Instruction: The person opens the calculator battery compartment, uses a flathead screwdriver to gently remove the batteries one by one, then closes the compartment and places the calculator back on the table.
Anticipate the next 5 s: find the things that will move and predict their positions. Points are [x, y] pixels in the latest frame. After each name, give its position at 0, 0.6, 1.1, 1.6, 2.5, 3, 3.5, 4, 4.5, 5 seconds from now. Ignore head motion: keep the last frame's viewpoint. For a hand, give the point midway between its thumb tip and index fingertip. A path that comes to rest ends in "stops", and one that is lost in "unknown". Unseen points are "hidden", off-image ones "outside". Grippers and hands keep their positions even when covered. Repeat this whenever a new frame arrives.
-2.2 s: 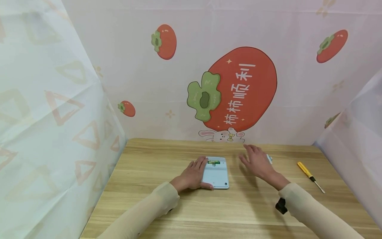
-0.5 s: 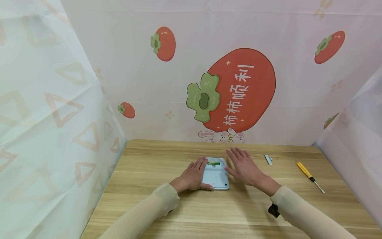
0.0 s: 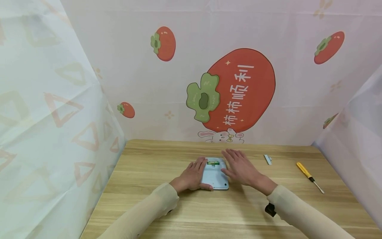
right hand: [220, 162] [216, 164] [213, 165] [211, 165] stops

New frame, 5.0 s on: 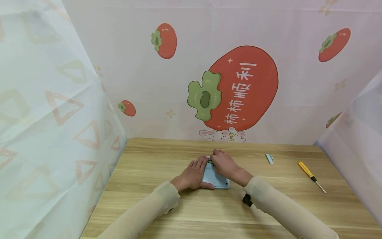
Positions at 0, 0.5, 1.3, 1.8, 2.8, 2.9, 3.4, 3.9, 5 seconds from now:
green and gold battery: [211, 159] [211, 158] [216, 154] [214, 156] [218, 157] [219, 157] [222, 158] [226, 158] [236, 161]
right hand: [210, 163] [210, 160] [211, 156] [211, 154] [216, 155] [216, 155] [218, 157] [222, 157] [232, 159]

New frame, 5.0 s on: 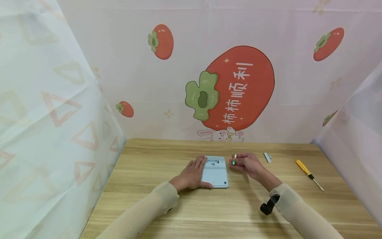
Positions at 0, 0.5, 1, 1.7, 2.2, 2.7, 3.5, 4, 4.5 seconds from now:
green and gold battery: [234, 160] [240, 161] [245, 162] [251, 163] [256, 163] [260, 164] [268, 165] [273, 166] [278, 167]
right hand: [231, 158] [236, 159] [241, 160] [247, 162] [252, 163] [256, 163] [265, 166] [271, 166] [276, 167]

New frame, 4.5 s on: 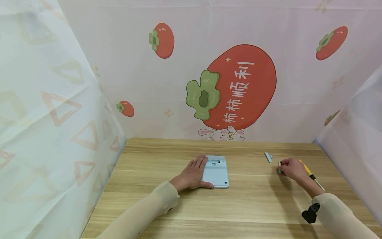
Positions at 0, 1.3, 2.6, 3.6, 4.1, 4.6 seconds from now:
green and gold battery: [279, 167] [282, 168] [281, 169] [283, 172] stops
right hand: [277, 167] [284, 173] [282, 175] [281, 173] [278, 168] [275, 164]

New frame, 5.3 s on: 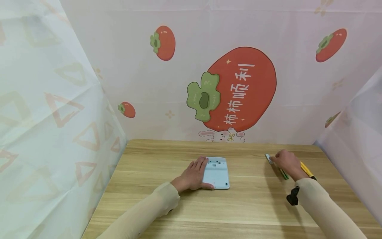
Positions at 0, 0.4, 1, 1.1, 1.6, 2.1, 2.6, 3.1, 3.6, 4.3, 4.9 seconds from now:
right hand: [272, 163] [271, 162] [270, 162] [270, 162] [268, 159] [269, 160] [267, 160] [265, 162] stops

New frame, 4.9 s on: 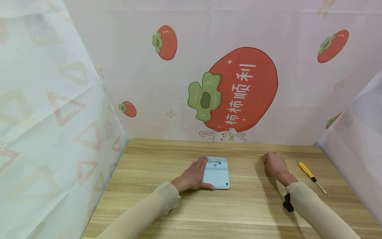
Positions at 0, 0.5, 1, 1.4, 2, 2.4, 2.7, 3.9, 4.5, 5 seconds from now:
light blue battery cover: [263, 157] [260, 155] [257, 153] [253, 153] [246, 152] [239, 153] [233, 154] [214, 159] stops
right hand: [264, 161] [259, 156] [255, 155] [250, 155] [244, 155] [237, 155] [231, 156] [217, 162] [213, 165] [210, 165]

